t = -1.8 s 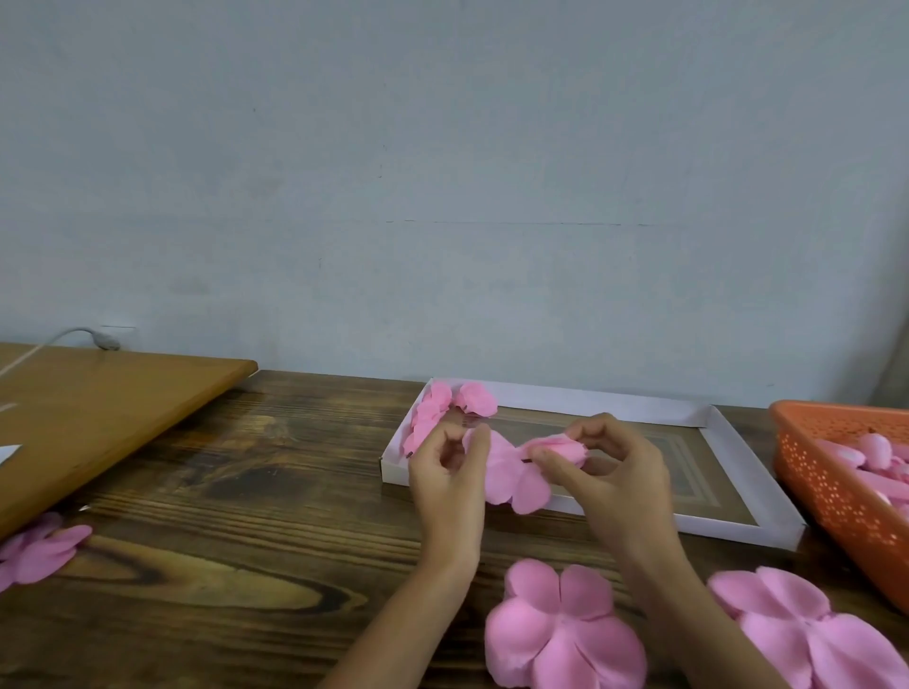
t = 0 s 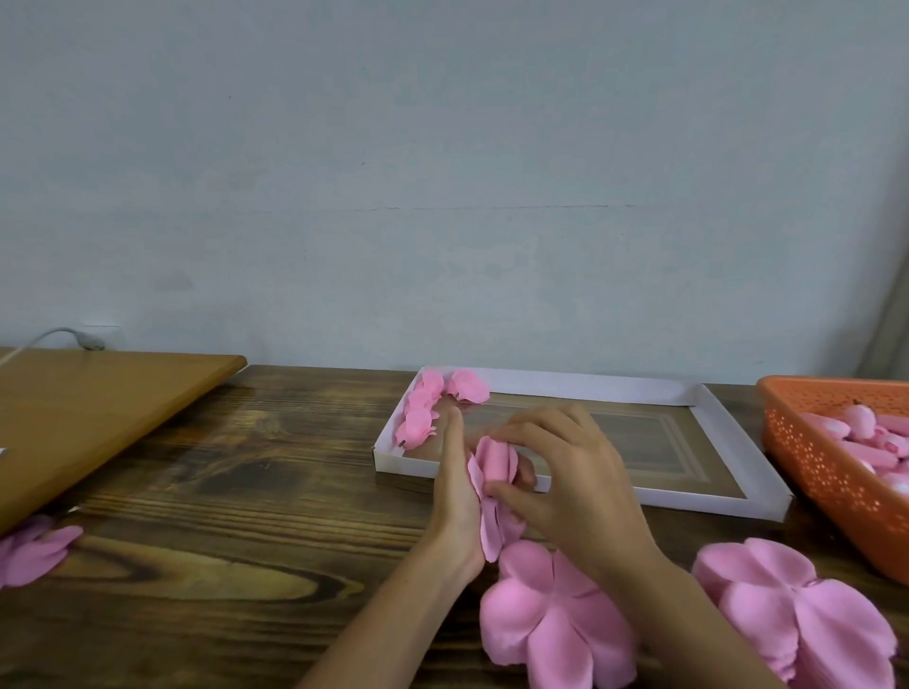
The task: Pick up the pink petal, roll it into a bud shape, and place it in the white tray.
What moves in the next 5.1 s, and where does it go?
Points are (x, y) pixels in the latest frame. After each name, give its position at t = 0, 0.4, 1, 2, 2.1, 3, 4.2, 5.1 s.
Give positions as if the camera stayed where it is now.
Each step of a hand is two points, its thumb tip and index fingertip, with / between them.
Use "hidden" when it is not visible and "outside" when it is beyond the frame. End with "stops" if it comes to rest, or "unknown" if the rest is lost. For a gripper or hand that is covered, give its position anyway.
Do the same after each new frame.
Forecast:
pink rolled petal bud: (494, 483) (497, 491) (480, 474) (504, 452) (509, 475) (467, 460) (504, 497) (459, 469)
right hand: (491, 489)/(491, 443) (497, 490)/(488, 457) (469, 493)/(485, 466) (493, 458)/(508, 456) (497, 464)/(522, 459) (467, 510)/(463, 502) (499, 469)/(516, 476) (481, 506)/(469, 488)

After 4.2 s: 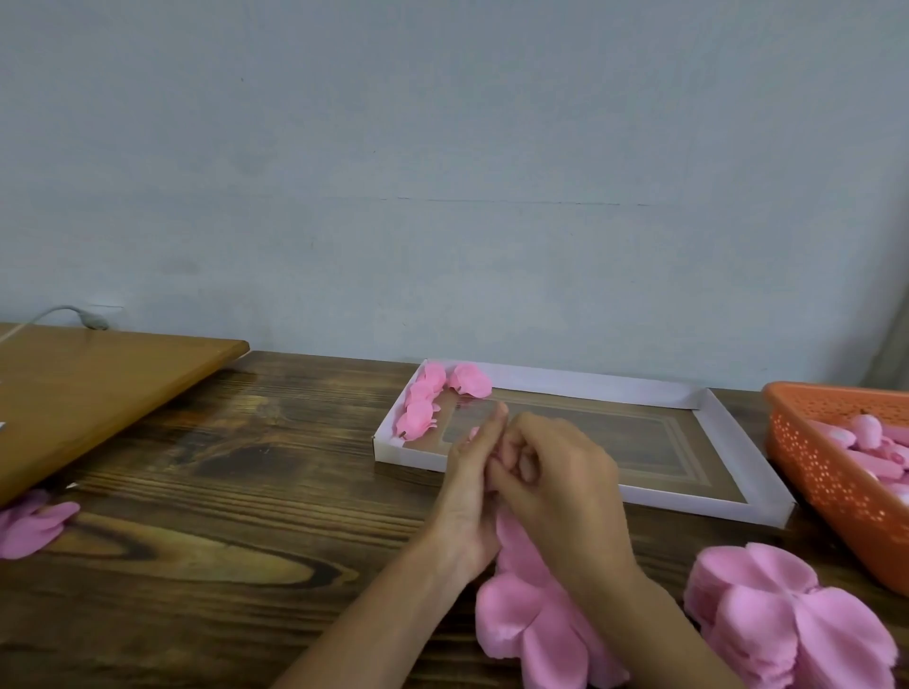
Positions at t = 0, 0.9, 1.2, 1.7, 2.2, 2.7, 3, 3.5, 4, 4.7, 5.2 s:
pink rolled petal bud: (504, 490) (459, 461) (461, 454) (466, 456) (477, 454) (470, 450) (473, 454) (472, 457) (468, 457) (474, 468) (482, 476)
left hand: (521, 411)/(517, 458) (429, 373)/(482, 396) (438, 376)/(476, 409) (456, 383)/(478, 420) (467, 391)/(506, 432) (472, 383)/(512, 408) (466, 384)/(519, 407) (455, 392)/(492, 444) (443, 391)/(492, 448) (436, 403)/(509, 453) (445, 393)/(523, 450)
right hand: (499, 462)/(517, 470) (480, 499)/(469, 480) (468, 484)/(464, 471) (470, 464)/(478, 455) (477, 463)/(489, 458) (508, 444)/(478, 421) (497, 465)/(475, 431) (498, 473)/(476, 460) (508, 470)/(494, 471) (504, 484)/(494, 488) (487, 493)/(502, 497)

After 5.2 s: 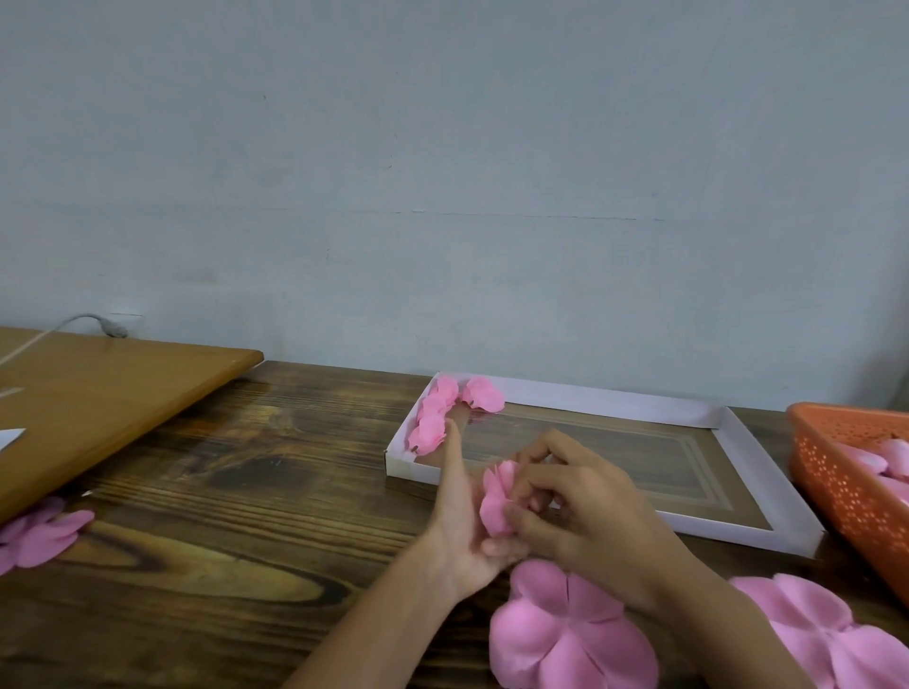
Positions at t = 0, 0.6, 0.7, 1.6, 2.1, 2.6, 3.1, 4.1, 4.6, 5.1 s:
pink rolled petal bud: (497, 496) (504, 483) (505, 486) (507, 488) (487, 466) (491, 460) (487, 465) (501, 475) (490, 476) (493, 469)
left hand: (460, 409)/(539, 469) (552, 479)/(552, 476) (551, 491)/(554, 476) (542, 448)/(560, 450) (521, 429)/(495, 441) (541, 429)/(564, 450) (518, 458)/(505, 474) (510, 413)/(536, 430) (491, 408)/(488, 461) (499, 404)/(514, 457)
right hand: (503, 514)/(517, 519) (521, 482)/(532, 487) (526, 489)/(522, 479) (527, 471)/(532, 452) (480, 495)/(494, 464) (497, 467)/(483, 485) (499, 487)/(485, 455) (490, 487)/(490, 460) (480, 491)/(490, 474) (488, 469)/(487, 476)

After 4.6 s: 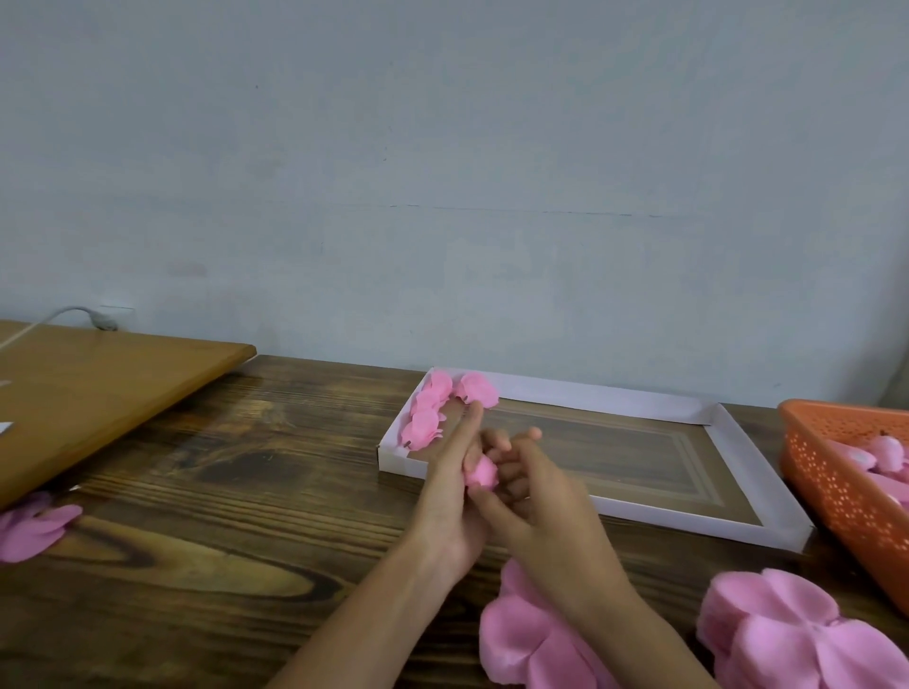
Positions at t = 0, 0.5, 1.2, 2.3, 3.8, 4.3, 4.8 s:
pink rolled petal bud: (481, 472) (484, 465) (485, 467) (458, 474) stops
pink five-lobed petal sheet: (540, 625) (540, 625) (540, 625) (566, 621) (550, 577) (569, 574) (581, 587)
left hand: (483, 404)/(480, 457) (490, 399)/(505, 452) (496, 407)/(507, 457) (466, 407)/(451, 461) (458, 404)/(443, 461) (461, 407)/(447, 464) (464, 409)/(447, 466)
right hand: (471, 487)/(481, 469) (479, 464)/(479, 472) (473, 478)/(476, 470) (540, 572)/(529, 552) (531, 540)/(546, 534) (549, 550)/(560, 537) (555, 569)/(549, 538)

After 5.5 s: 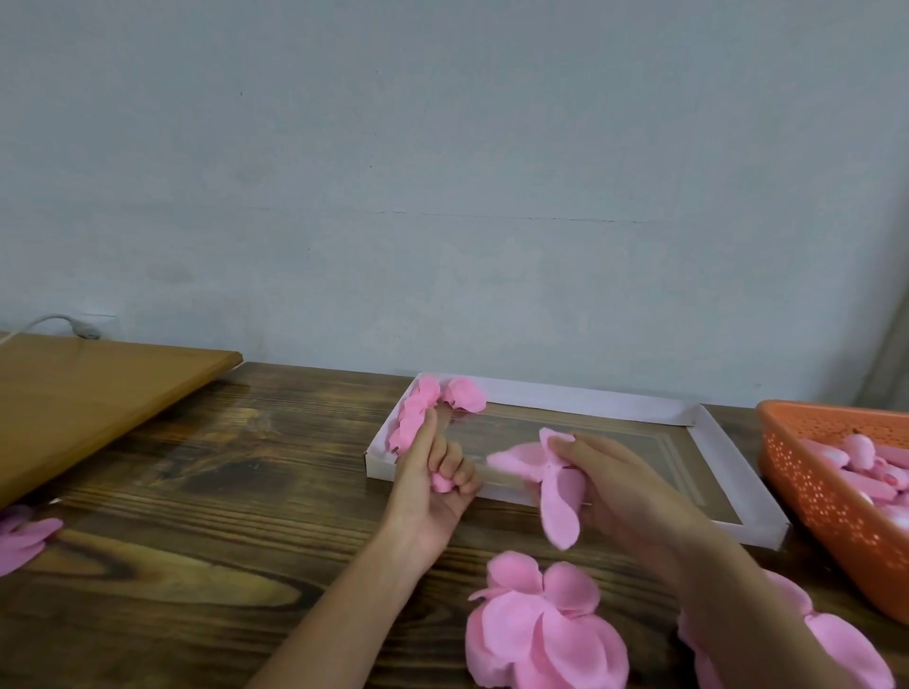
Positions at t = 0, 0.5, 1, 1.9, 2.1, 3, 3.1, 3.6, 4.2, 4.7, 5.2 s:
pink rolled petal bud: (442, 482) (450, 468) (476, 475) (472, 464) (469, 460) (518, 442) (515, 444) (498, 453) (507, 446) (531, 434) (514, 441)
pink five-lobed petal sheet: (548, 476) (519, 491) (500, 496) (506, 499) (499, 501) (503, 475) (502, 477) (503, 486) (503, 486) (515, 465) (509, 475)
left hand: (441, 412)/(430, 466) (436, 399)/(474, 412) (463, 405)/(503, 422) (506, 423)/(514, 469) (497, 420)/(508, 431) (483, 434)/(481, 420) (486, 442)/(479, 419) (499, 432)/(485, 429) (473, 401)/(496, 422) (490, 437)/(493, 435) (495, 420)/(502, 424)
right hand: (548, 442)/(535, 455) (536, 453)/(535, 470) (507, 456)/(510, 471) (510, 446)/(505, 459) (494, 447)/(487, 463) (507, 461)/(503, 430) (506, 465)/(497, 435) (501, 474)/(506, 446) (505, 469)/(517, 416) (524, 455)/(527, 430) (513, 461)/(505, 432)

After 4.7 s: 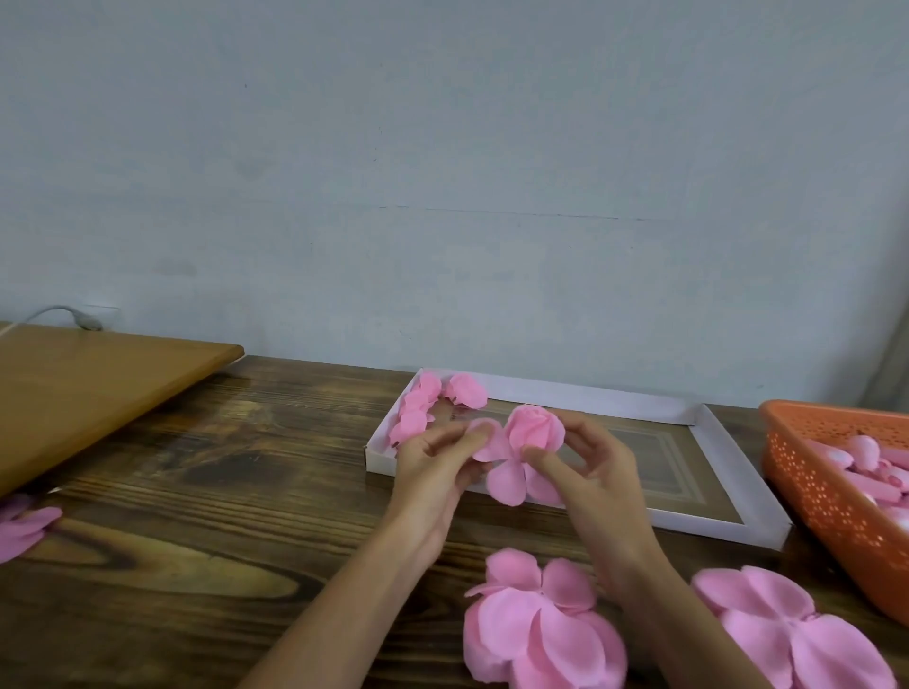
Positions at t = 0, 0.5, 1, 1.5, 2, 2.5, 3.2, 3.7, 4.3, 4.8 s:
pink rolled petal bud: (533, 429) (515, 435) (550, 416) (541, 423) (531, 428) (481, 453) (432, 476) (433, 467) (436, 465) (441, 461)
pink five-lobed petal sheet: (516, 460) (509, 470) (539, 451) (533, 451) (532, 456) (484, 476) (454, 492) (441, 477) (441, 475) (447, 471)
left hand: (491, 432)/(494, 430) (496, 415)/(503, 419) (511, 430)/(504, 407) (492, 437)/(498, 438) (479, 414)/(501, 424) (433, 409)/(491, 422) (399, 425)/(439, 454) (386, 416)/(449, 437) (393, 415)/(458, 443) (400, 409)/(476, 435)
right hand: (525, 451)/(529, 425) (513, 456)/(506, 426) (541, 431)/(548, 413) (532, 440)/(536, 418) (518, 447)/(517, 422) (473, 471)/(472, 440) (469, 498)/(499, 470) (445, 491)/(471, 471) (454, 512)/(458, 477) (456, 509)/(451, 459)

